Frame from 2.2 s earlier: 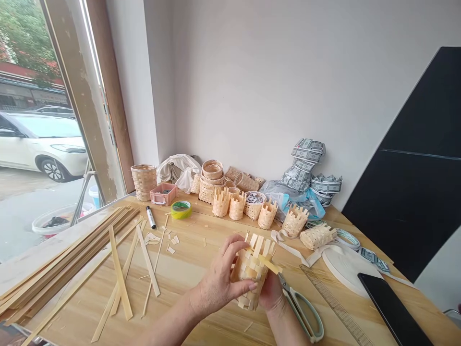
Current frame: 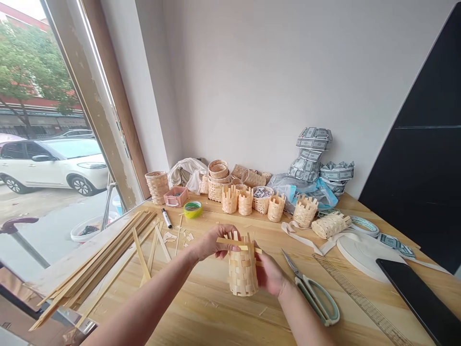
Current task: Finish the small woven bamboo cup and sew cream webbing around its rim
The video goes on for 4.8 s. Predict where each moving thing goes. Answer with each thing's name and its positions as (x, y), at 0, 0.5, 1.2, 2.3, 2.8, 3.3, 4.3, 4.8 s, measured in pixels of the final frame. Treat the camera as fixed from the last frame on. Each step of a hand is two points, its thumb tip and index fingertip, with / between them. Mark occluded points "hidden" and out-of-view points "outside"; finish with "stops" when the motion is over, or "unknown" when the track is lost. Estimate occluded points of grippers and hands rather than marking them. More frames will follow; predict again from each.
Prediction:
small woven bamboo cup: (243, 267) (229, 269) (225, 275) (218, 262) (219, 270) (222, 274) (223, 273) (226, 267)
scissors with pale green handles: (308, 287) (308, 287) (308, 287) hidden (245, 290) (237, 285) (288, 278) (294, 283)
left hand: (240, 250)/(238, 242) (225, 256)/(219, 253) (222, 259)/(216, 261) (207, 248)/(202, 256) (210, 258)/(203, 265) (214, 261)/(205, 269) (216, 261)/(208, 267) (225, 263)/(219, 267)
right hand: (251, 244)/(238, 256) (246, 246)/(246, 242) (228, 250)/(227, 256) unknown

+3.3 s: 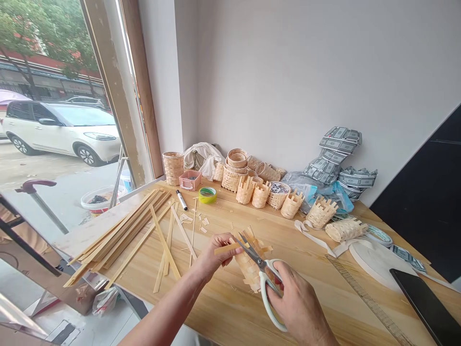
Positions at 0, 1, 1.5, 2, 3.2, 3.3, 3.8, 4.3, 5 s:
small woven bamboo cup: (252, 261) (254, 261) (254, 256) (254, 259) (254, 262) (254, 262) (254, 262) (257, 257) (260, 253)
scissors with pale green handles: (266, 274) (309, 273) (311, 278) (325, 284) stops
left hand: (245, 249)/(233, 254) (248, 249)/(237, 254) (255, 252)/(246, 255) (261, 254)/(252, 258) (261, 267)/(255, 263) (261, 265)/(253, 264) (259, 265)/(246, 264) (260, 264)/(249, 266) (251, 290)/(266, 255)
right hand: (268, 280)/(271, 279) (308, 278)/(315, 289) (318, 283)/(321, 289) (266, 251)/(257, 252) (266, 264)/(262, 268) (266, 263)/(263, 268) (265, 265)/(261, 268) (261, 265)/(260, 274) (268, 264)/(268, 269)

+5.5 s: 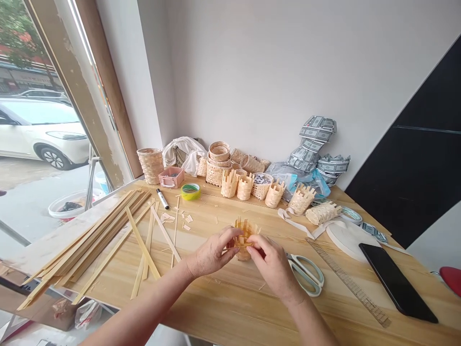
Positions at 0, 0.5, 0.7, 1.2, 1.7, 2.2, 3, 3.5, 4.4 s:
small woven bamboo cup: (244, 240) (249, 240) (251, 239) (251, 239) (252, 239) (254, 235) (253, 231) (257, 231) (258, 236)
left hand: (237, 249)/(243, 239) (247, 240)/(249, 242) (250, 244)/(252, 250) (251, 240)/(252, 247) (251, 238)/(246, 248) (249, 234)/(251, 238) (251, 227)/(252, 230) (253, 233)/(254, 239) (256, 227)/(251, 226)
right hand: (253, 247)/(249, 245) (255, 232)/(250, 238) (259, 235)/(255, 242) (257, 236)/(256, 243) (263, 237)/(262, 245) (269, 229)/(264, 221) (260, 225)/(259, 216) (260, 229)/(260, 217) (266, 226)/(261, 219)

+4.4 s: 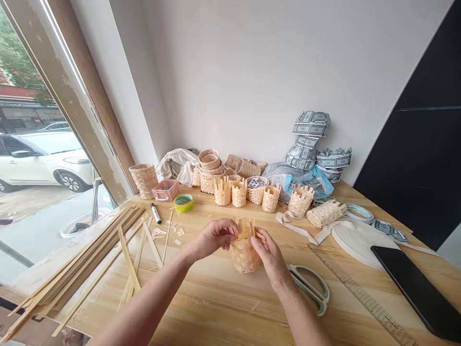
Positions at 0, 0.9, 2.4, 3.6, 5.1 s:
left hand: (239, 238)/(236, 238) (240, 261)/(242, 253) (244, 246)/(246, 219) (250, 247)/(248, 227) (244, 241)/(244, 223)
right hand: (253, 237)/(251, 228) (250, 251)/(247, 237) (256, 251)/(252, 252) (262, 243)/(261, 244) (258, 252)/(254, 247)

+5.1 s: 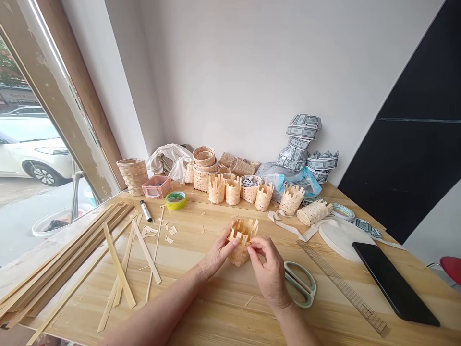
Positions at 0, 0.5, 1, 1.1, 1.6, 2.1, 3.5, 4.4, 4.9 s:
small woven bamboo cup: (241, 243) (242, 242) (241, 242) (241, 242) (235, 242) (238, 256) stops
right hand: (253, 249)/(249, 244) (252, 241)/(246, 234) (251, 245)/(244, 231) (250, 244)/(244, 232) (257, 242)/(258, 235) (263, 242)/(262, 231) (253, 253)/(255, 259) (253, 252)/(253, 259) (250, 254)/(249, 258)

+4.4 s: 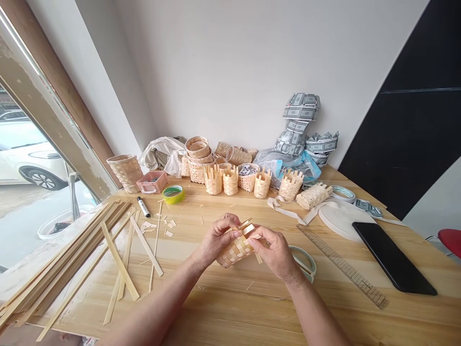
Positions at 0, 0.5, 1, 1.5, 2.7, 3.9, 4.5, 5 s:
small woven bamboo cup: (237, 245) (235, 246) (230, 237) (234, 238) (233, 224) (239, 233) (238, 228) (237, 232)
left hand: (242, 232)/(240, 237) (245, 252)/(246, 220) (226, 229)/(234, 218) (231, 231)/(238, 218) (241, 239)/(227, 206) (239, 236)/(232, 209) (238, 239)/(230, 209) (236, 249)/(233, 214)
right hand: (250, 240)/(251, 247) (248, 242)/(247, 246) (264, 229)/(260, 228) (251, 239)/(253, 223) (247, 234)/(251, 219) (255, 228)/(249, 214) (253, 230)/(248, 216) (248, 236)/(247, 216)

